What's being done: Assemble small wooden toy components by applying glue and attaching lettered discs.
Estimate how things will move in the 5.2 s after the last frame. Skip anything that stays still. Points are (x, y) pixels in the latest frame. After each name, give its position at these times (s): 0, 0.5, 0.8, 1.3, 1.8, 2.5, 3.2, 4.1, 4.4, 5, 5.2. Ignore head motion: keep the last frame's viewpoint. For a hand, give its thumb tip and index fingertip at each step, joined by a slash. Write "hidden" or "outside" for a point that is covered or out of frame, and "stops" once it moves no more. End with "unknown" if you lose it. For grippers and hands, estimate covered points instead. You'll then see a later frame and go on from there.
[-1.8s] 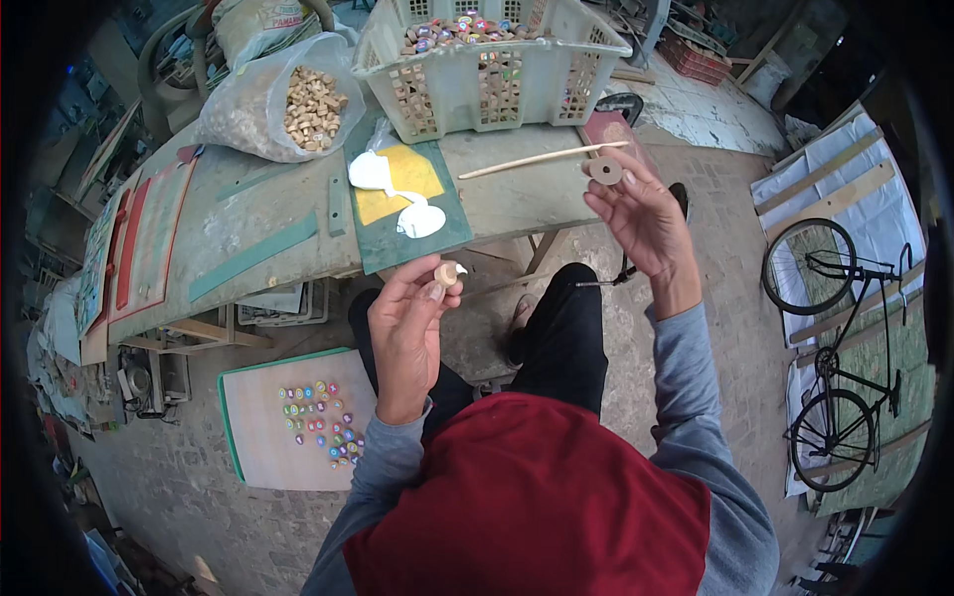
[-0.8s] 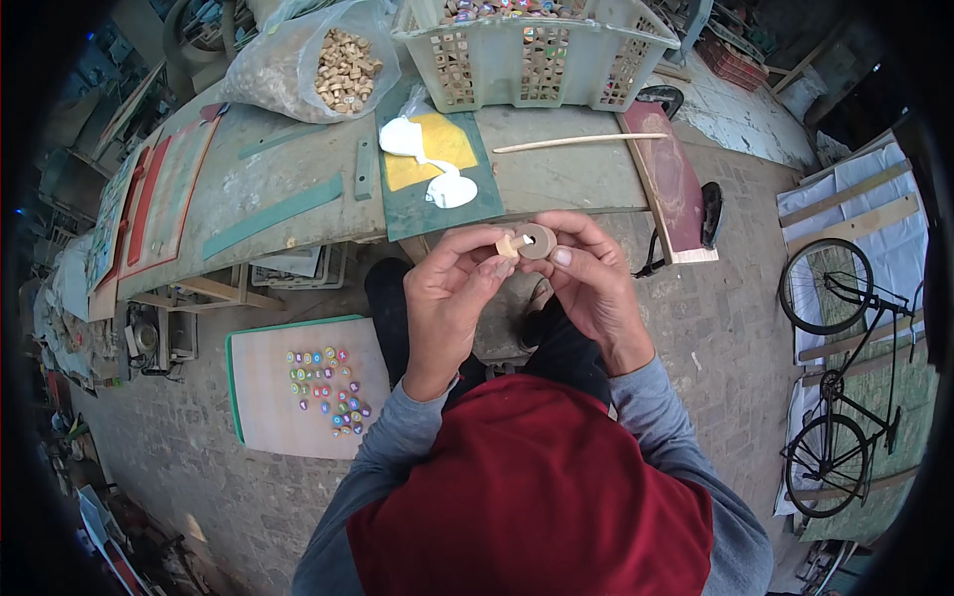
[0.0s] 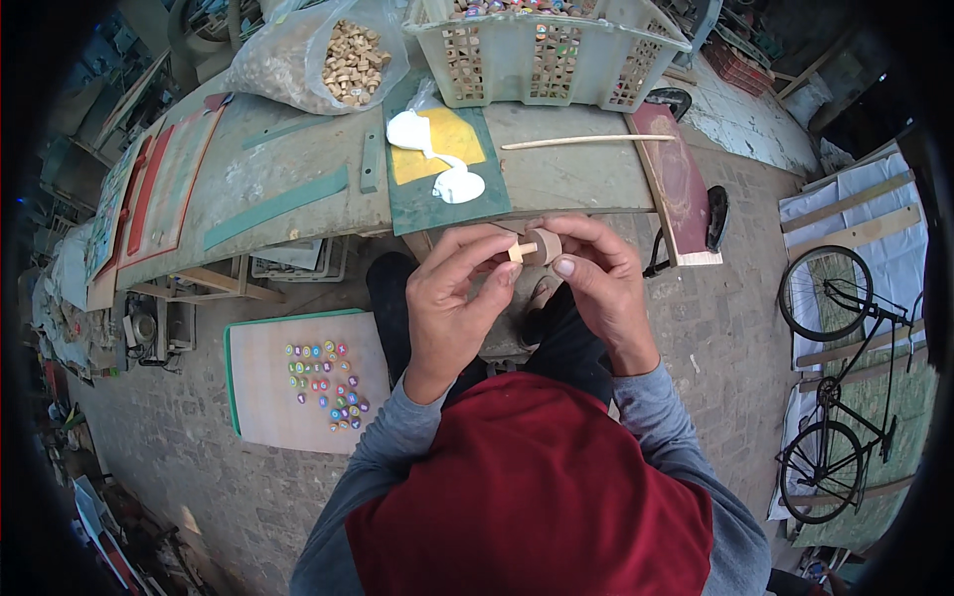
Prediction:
small wooden peg: (519, 252) (517, 257) (504, 256) (485, 283) (460, 342) hidden hidden hidden hidden hidden hidden
round wooden letter disc: (544, 246) (533, 253) (519, 253) (496, 272) (460, 328) (293, 409) hidden (298, 435) (302, 423) (307, 412) (309, 409)
left hand: (504, 266)/(512, 235) (500, 272)/(510, 241) (496, 274)/(492, 239) (425, 268)/(427, 223) (443, 322)/(455, 266) (302, 407)/(298, 407) (316, 402)/(311, 404) (305, 426)/(298, 428) (310, 421)/(299, 420) (321, 409)/(315, 400) (322, 406)/(317, 397)
right hand: (557, 266)/(549, 222) (544, 278)/(536, 233) (531, 279)/(527, 231) (516, 293)/(505, 213) (479, 333)/(440, 243) (578, 294)/(576, 278) (595, 298)/(595, 292) unknown

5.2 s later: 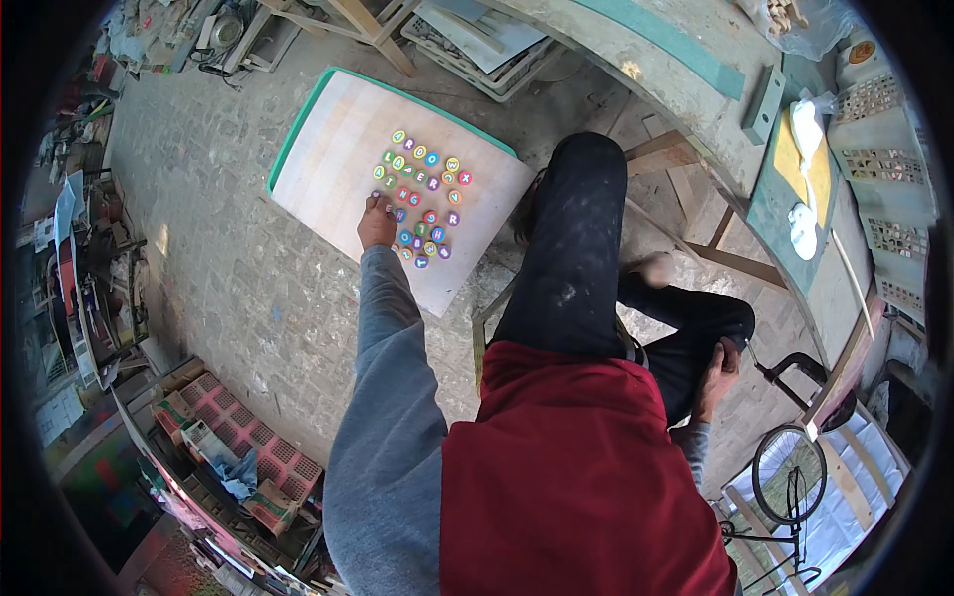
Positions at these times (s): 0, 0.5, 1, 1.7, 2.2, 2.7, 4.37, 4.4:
left hand: (387, 213)/(388, 201) (386, 214)/(388, 201) (361, 221)/(359, 212) (468, 264)/(473, 262) (548, 235)/(550, 225) (626, 243)/(624, 231) (616, 229)/(619, 217) (615, 229)/(618, 217)
right hand: (721, 347)/(722, 340) (721, 347)/(722, 340) (721, 347)/(722, 339) (726, 339)/(720, 333) (729, 340)/(726, 342) (899, 431)/(902, 416) (843, 381)/(854, 366) (843, 380)/(854, 364)

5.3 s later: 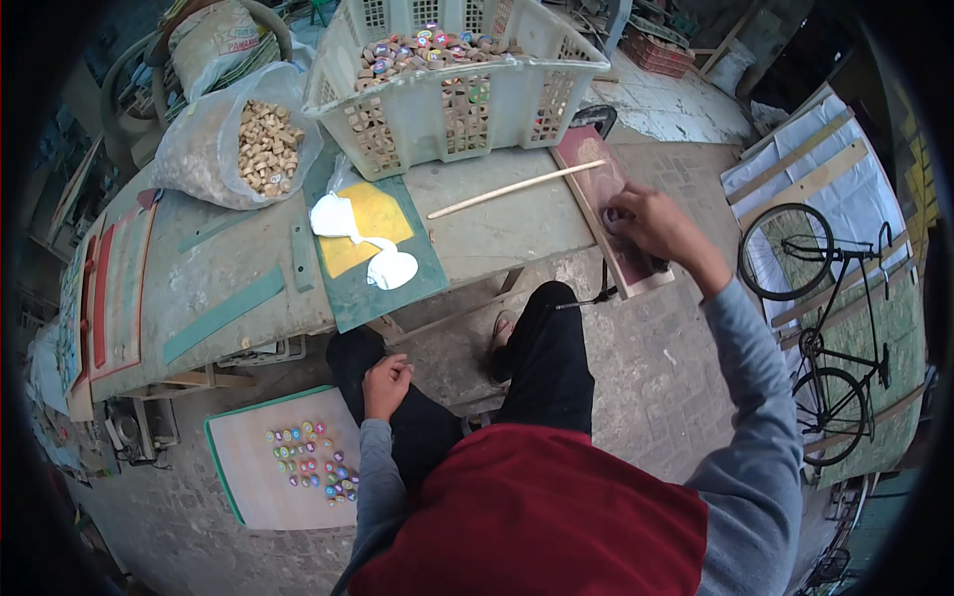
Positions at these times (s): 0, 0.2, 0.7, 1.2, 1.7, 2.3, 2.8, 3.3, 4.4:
wooden disc with purple letter face: (613, 216) (610, 170) (611, 186) (627, 215) (620, 212) (615, 174) (615, 172) (612, 156) (593, 256)
small wooden peg: hidden hidden hidden hidden hidden (272, 159) (327, 258) (357, 267) (326, 275)
right hand: (616, 211)/(610, 197) (613, 179)/(613, 170) (617, 191)/(616, 181) (624, 208)/(623, 201) (625, 212)/(621, 200) (623, 180)/(621, 168) (619, 177)/(619, 170) (615, 166)/(616, 156) (593, 272)/(594, 241)

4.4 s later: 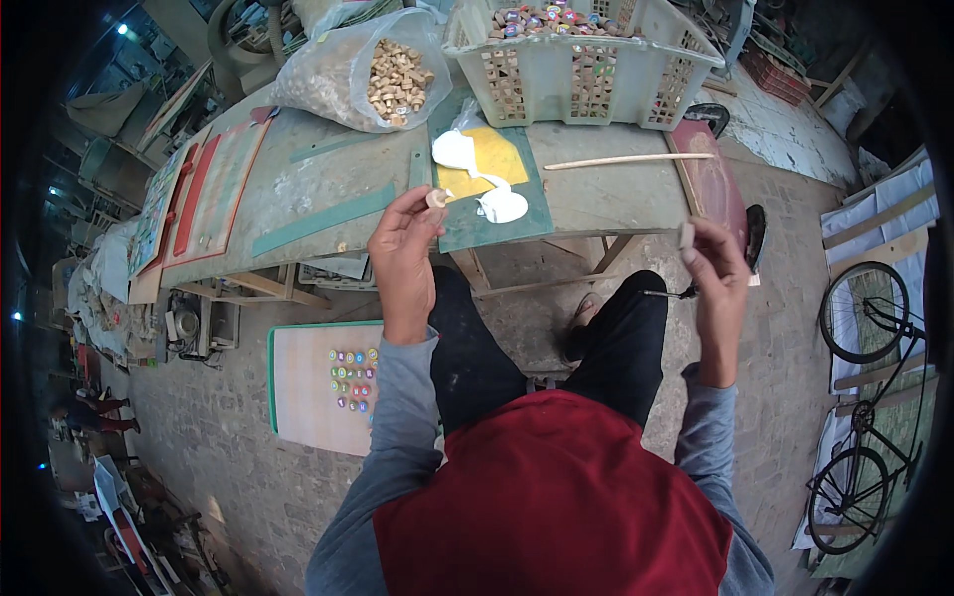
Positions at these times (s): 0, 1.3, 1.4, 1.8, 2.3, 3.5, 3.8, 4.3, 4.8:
wooden disc with purple letter face: (687, 237) (574, 269) (574, 271) (574, 273) (575, 277) (560, 285) (527, 279) (517, 289) (449, 337)
small wooden peg: (438, 198) (552, 274) (552, 274) (552, 277) (551, 281) (535, 289) hidden hidden hidden
left hand: (439, 212)/(431, 189) (546, 289)/(543, 259) (546, 289)/(543, 259) (542, 291)/(543, 261) (541, 294)/(544, 265) (525, 298)/(530, 276) (505, 295)/(511, 264) (488, 301)/(497, 272) (443, 349)/(441, 329)
right hand: (685, 251)/(691, 224) (586, 296)/(584, 241) (585, 296)/(584, 240) (582, 298)/(581, 241) (579, 306)/(579, 254) (558, 307)/(553, 267) (536, 310)/(541, 264) (515, 315)/(509, 275) (490, 348)/(483, 315)

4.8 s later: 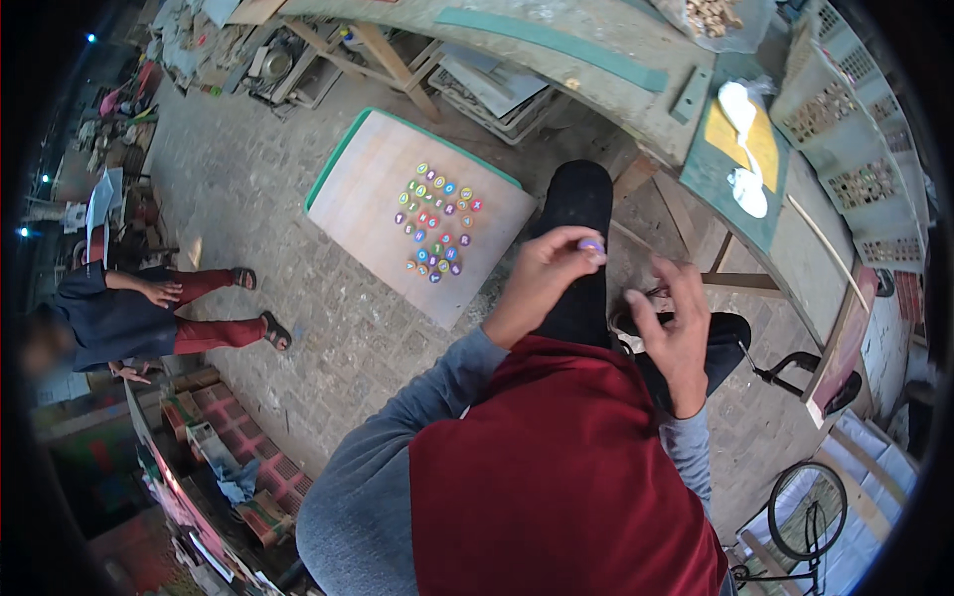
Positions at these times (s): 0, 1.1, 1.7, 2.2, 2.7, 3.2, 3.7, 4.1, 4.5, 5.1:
wooden disc with purple letter face: (590, 247) (412, 244) stops
small wooden peg: hidden hidden hidden hidden hidden hidden (704, 83) (682, 92) (684, 94) (678, 90)
left hand: (590, 259)/(597, 238) (410, 244)/(413, 245) (415, 244)/(419, 245) (389, 225)/(390, 223) (560, 36)/(565, 25) (687, 38)/(686, 29) (693, 83)/(705, 73) (673, 100)/(678, 81) (675, 102)/(682, 83) (670, 97)/(675, 78)
right hand: (638, 296)/(658, 264) (717, 352)/(720, 347) (719, 356)/(722, 351) (729, 350)/(728, 347) (723, 335)/(714, 348) (722, 350)/(717, 351) (918, 315)/(918, 301) (873, 171)/(871, 168) (864, 165)/(860, 160) (929, 257)/(922, 236)

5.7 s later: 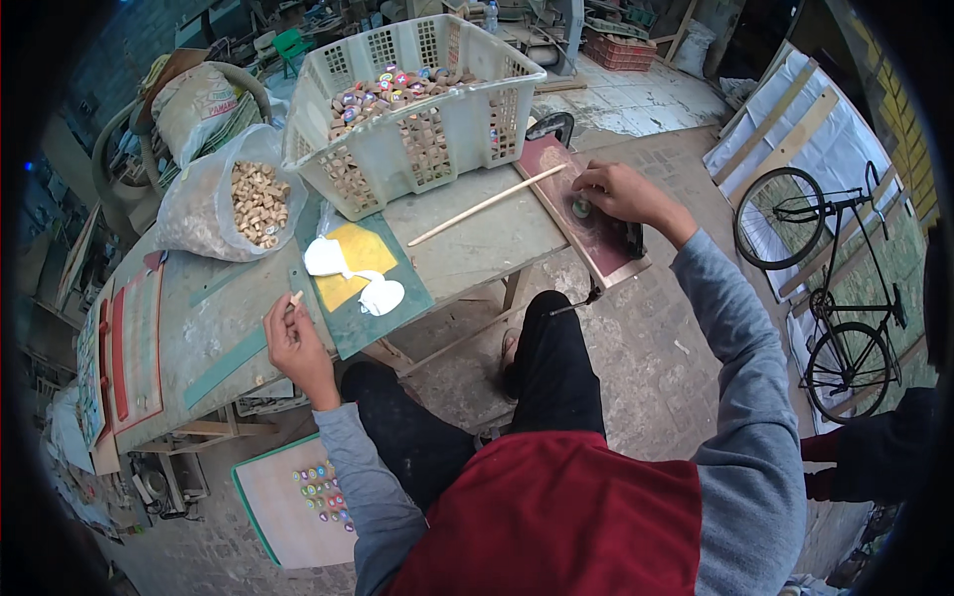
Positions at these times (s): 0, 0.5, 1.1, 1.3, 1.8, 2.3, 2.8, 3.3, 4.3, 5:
small wooden peg: (295, 299) (297, 299) (302, 298) (300, 296) (297, 299) (298, 299) (343, 308) (365, 307) (334, 308) (388, 325)
wooden disc with green letter face: (580, 206) (579, 219) (574, 203) (569, 182) (585, 204) (586, 205) (584, 212) (585, 224) (588, 213) (448, 289)
left hand: (299, 306)/(290, 295) (299, 309)/(290, 296) (303, 310)/(294, 295) (304, 306)/(295, 291) (300, 310)/(290, 296) (300, 312)/(291, 298) (337, 318)/(330, 302) (361, 318)/(355, 300) (325, 324)/(321, 305) (370, 342)/(380, 325)
right hand: (588, 197)/(577, 189) (587, 220)/(581, 212) (581, 205)/(582, 207) (578, 189)/(580, 191) (588, 202)/(592, 204) (586, 198)/(590, 201) (589, 207)/(592, 208) (588, 220)/(593, 222) (586, 206)/(590, 207) (470, 303)/(448, 265)

